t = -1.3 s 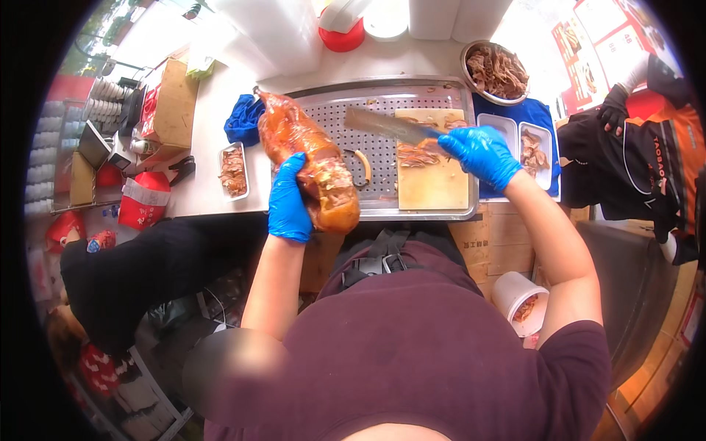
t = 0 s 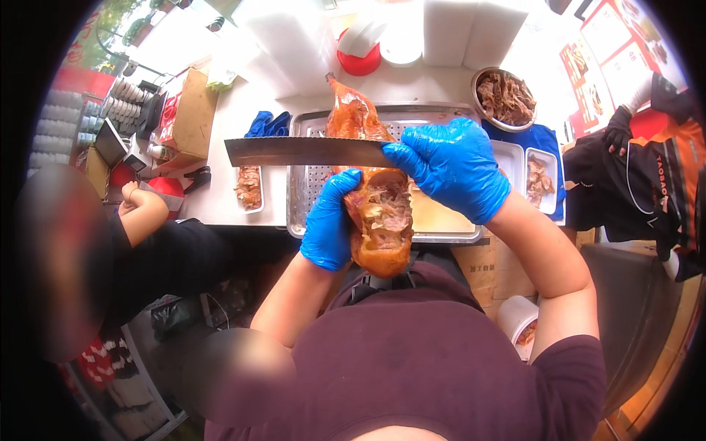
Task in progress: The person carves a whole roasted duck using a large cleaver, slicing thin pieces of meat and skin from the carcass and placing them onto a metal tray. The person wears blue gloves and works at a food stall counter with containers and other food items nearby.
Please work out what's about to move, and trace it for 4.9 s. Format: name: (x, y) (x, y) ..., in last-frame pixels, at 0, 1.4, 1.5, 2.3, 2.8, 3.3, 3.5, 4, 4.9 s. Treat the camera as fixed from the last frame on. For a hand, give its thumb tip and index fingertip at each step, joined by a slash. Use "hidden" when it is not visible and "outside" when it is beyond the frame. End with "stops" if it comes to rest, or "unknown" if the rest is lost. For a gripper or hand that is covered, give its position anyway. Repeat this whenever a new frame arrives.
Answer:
whole roasted duck: (371, 185) (375, 178) (375, 179) (378, 202) (350, 176) (340, 185) (343, 183) (381, 183) (380, 177)
long carving cleaver: (325, 152) (356, 159) (348, 160) (363, 175) (451, 154) (444, 159) (449, 152) (325, 146) (326, 146)
thin duck slice: hidden hidden hidden (387, 190) (470, 170) (460, 173) hidden hidden hidden
left hand: (352, 173)/(378, 161) (349, 171)/(373, 154) (348, 172)/(373, 154) (367, 186)/(386, 181) (342, 168)/(349, 162) (326, 178)/(338, 171) (332, 176)/(347, 168) (361, 170)/(387, 157) (359, 169)/(386, 154)
right hand: (389, 153)/(417, 161) (413, 159)/(444, 163) (409, 158)/(441, 163) (394, 199)/(414, 198) (477, 172)/(481, 180) (467, 173)/(480, 173) (469, 170)/(485, 166) (397, 142)/(424, 153) (403, 145)/(433, 155)

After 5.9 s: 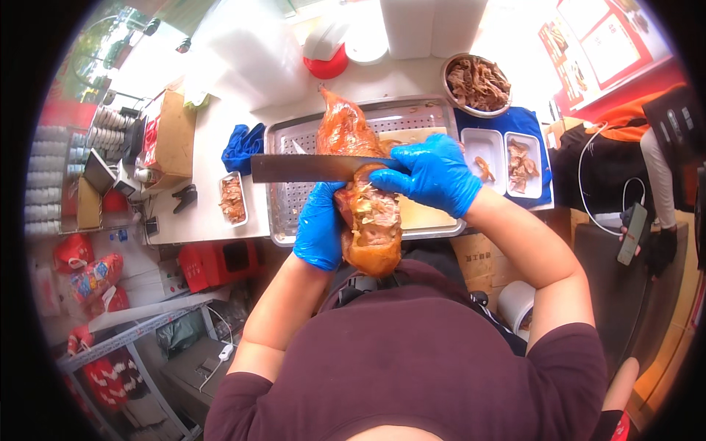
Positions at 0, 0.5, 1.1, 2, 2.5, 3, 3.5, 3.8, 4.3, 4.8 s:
whole roasted duck: (361, 187) (341, 180) (315, 194) (351, 188) (339, 187) (344, 193) (367, 191) (343, 184) (315, 195) (324, 192)
long carving cleaver: (329, 168) (408, 135) (429, 163) (290, 157) (333, 161) (337, 171) (339, 164) (401, 121) (420, 164) (434, 134)
thin duck slice: (370, 170) (441, 156) (449, 173) hidden hidden hidden hidden hidden hidden hidden
thin duck slice: hidden hidden hidden hidden hidden (360, 179) (376, 172) (435, 154) (439, 174) hidden
left hand: (338, 172)/(367, 164) (330, 170)/(343, 165) (302, 187)/(313, 178) (329, 180)/(358, 164) (315, 185)/(340, 167) (320, 184)/(352, 167) (352, 178)/(370, 168) (333, 176)/(345, 168) (299, 188)/(312, 179) (309, 188)/(325, 175)
right hand: (374, 183)/(390, 172) (448, 165)/(441, 166) (455, 175)/(472, 173) (361, 149)/(382, 151) (391, 159)/(416, 159) (390, 179)/(420, 167) (380, 182)/(403, 186) (439, 169)/(443, 173) (447, 174)/(460, 176) (460, 158)/(472, 158)

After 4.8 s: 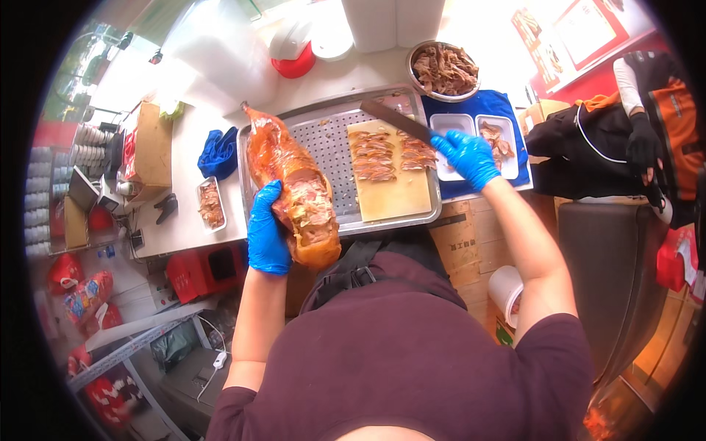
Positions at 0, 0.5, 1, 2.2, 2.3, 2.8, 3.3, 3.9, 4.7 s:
whole roasted duck: (292, 187) (319, 179) (314, 179) (293, 181) (291, 181) (292, 180) (285, 188) (277, 195) (271, 203)
long carving cleaver: (402, 122) (261, 146) (277, 155) (399, 147) (401, 159) (400, 162) (400, 163) (407, 140) (421, 128)
left hand: (276, 184)/(293, 171) (295, 173)/(325, 155) (285, 174)/(314, 153) (280, 171)/(295, 164) (274, 173)/(291, 166) (275, 174)/(292, 167) unknown
right hand: (429, 144)/(442, 143) (328, 136)/(355, 133) (348, 140)/(374, 140) (436, 154)/(445, 156) (435, 161)/(446, 164) (427, 169)/(446, 161) (426, 162)/(447, 155) (427, 176)/(441, 159) (427, 172)/(446, 152)

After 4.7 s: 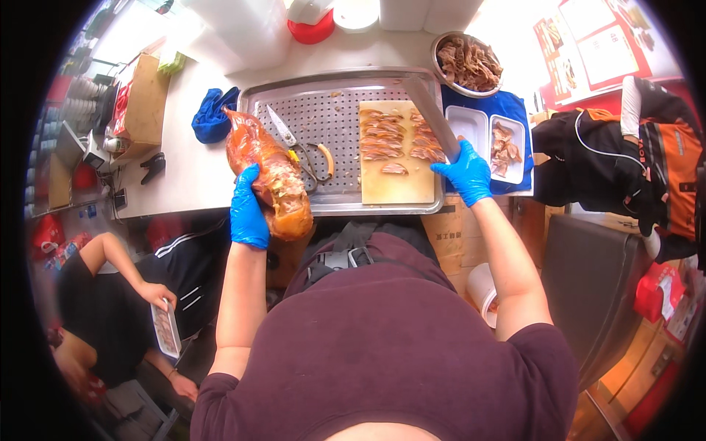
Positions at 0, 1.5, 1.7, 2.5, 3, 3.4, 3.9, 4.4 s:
whole roasted duck: (268, 173) (265, 168) (286, 168) (285, 161) (290, 158) (298, 156) (296, 145) (252, 170)
long carving cleaver: (435, 117) (375, 69) (270, 92) (262, 126) (255, 134) (267, 133) (287, 127) (354, 154)
thin duck slice: hidden hidden hidden hidden hidden (311, 134) (313, 138) (379, 161)
left hand: (255, 165)/(266, 158) (247, 159)/(271, 150) (256, 151)/(289, 142) (256, 154)/(293, 133) (255, 150)/(292, 130) (266, 146)/(305, 131) (285, 134)/(295, 121) (240, 165)/(250, 157)
right hand: (434, 163)/(456, 145) (392, 123)/(402, 127) (335, 106)/(348, 108) (326, 118)/(344, 116) (334, 124)/(352, 122) (331, 138)/(350, 126) (320, 146)/(359, 155) (387, 159)/(405, 162)

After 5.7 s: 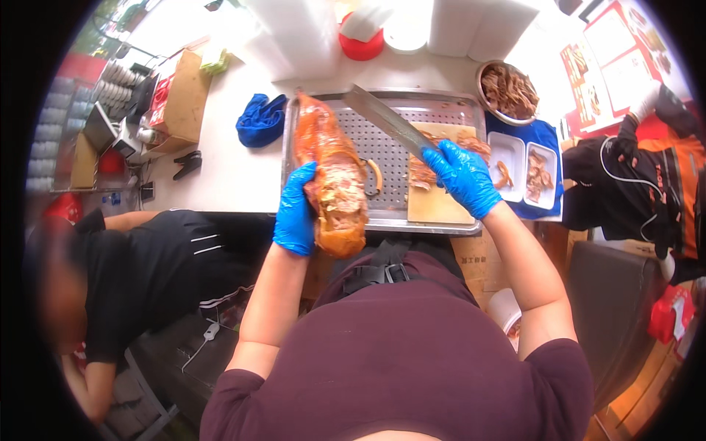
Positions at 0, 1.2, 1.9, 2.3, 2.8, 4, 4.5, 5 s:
whole roasted duck: (331, 174) (375, 165) (369, 166) (378, 157) (325, 168) (322, 167) (322, 170) (317, 170)
long carving cleaver: (395, 123) (345, 123) (353, 131) (354, 121) (414, 173) (419, 183) (419, 182) (418, 163)
thin duck slice: hidden hidden (382, 145) (381, 133) (433, 180) (435, 186) hidden hidden
left hand: (312, 164)/(335, 158) (346, 153)/(375, 145) (342, 147)/(374, 141) (361, 140)/(378, 136) (313, 159)/(324, 154) (307, 160)/(322, 153) (307, 164)/(321, 156) (301, 165)/(319, 156)
right hand: (423, 167)/(433, 154) (410, 132)/(427, 133) (408, 151)/(419, 140) (387, 152)/(416, 147) (439, 182)/(458, 187) (442, 183)/(464, 175) (442, 184)/(461, 165) (444, 190)/(463, 178)

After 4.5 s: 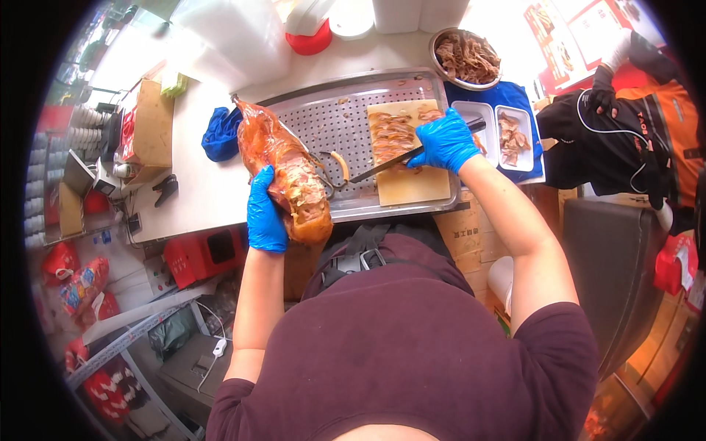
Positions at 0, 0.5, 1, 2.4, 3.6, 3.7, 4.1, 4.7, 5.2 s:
whole roasted duck: (285, 170) (279, 171) (324, 156) (339, 157) (298, 172) stops
long carving cleaver: (388, 164) (384, 146) (273, 108) (312, 122) (420, 149) (419, 149) (432, 142) (426, 147) (413, 146)
thin duck slice: hidden hidden hidden (346, 130) (438, 155) (437, 155) (449, 153) (441, 155) (426, 154)
left hand: (267, 167)/(283, 156) (261, 169)/(280, 156) (294, 149)/(326, 135) (310, 143)/(343, 132) (280, 162)/(296, 155) (279, 163)/(296, 156) stops
right hand: (412, 163)/(429, 141) (414, 169)/(432, 154) (353, 102)/(380, 99) (368, 141)/(381, 121) (448, 154)/(468, 156) (448, 154)/(469, 156) (459, 153)/(480, 157) (450, 156)/(472, 155) (434, 158)/(454, 147)

